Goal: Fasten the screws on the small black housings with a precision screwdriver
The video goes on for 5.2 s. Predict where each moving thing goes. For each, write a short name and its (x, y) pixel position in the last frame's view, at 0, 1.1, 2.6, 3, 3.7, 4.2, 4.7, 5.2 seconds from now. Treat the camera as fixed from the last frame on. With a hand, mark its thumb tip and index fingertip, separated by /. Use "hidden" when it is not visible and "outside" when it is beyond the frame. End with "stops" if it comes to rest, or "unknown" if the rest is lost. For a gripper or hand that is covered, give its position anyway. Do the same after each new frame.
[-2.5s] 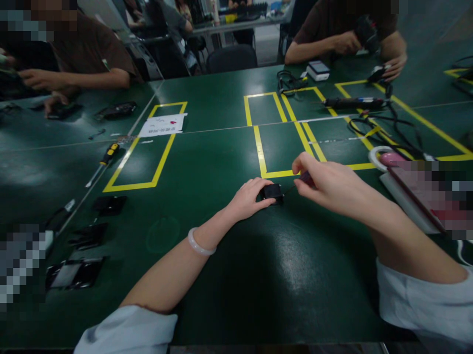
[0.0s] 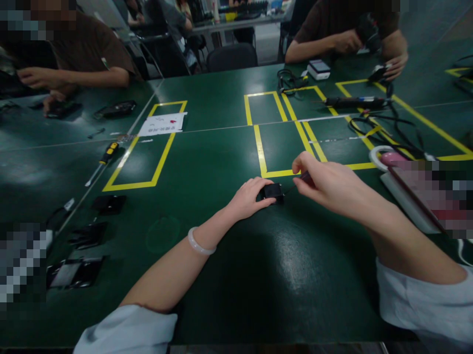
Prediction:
small black housing: (272, 193) (272, 193) (273, 197) (276, 199) stops
left hand: (275, 200)/(275, 187) (275, 200)/(275, 187) (278, 205)/(277, 190) (280, 208)/(279, 193) (282, 211)/(280, 195) stops
right hand: (296, 181)/(294, 172) (293, 182)/(296, 174) (295, 171)/(301, 172) stops

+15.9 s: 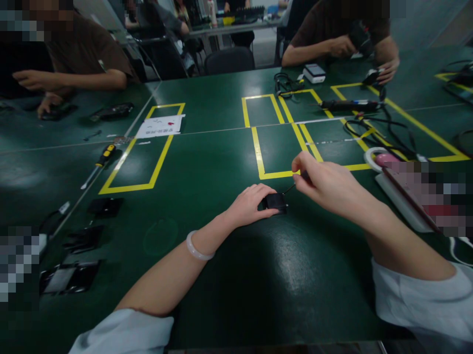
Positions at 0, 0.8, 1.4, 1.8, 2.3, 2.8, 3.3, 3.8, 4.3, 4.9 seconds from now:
right hand: (295, 177)/(293, 171) (294, 177)/(293, 172) (295, 178)/(294, 172) (293, 178)/(294, 173) (291, 179)/(294, 175) (292, 183)/(299, 182) (294, 177)/(294, 174) (286, 176)/(294, 179) (288, 173)/(287, 170) (294, 185)/(293, 182)

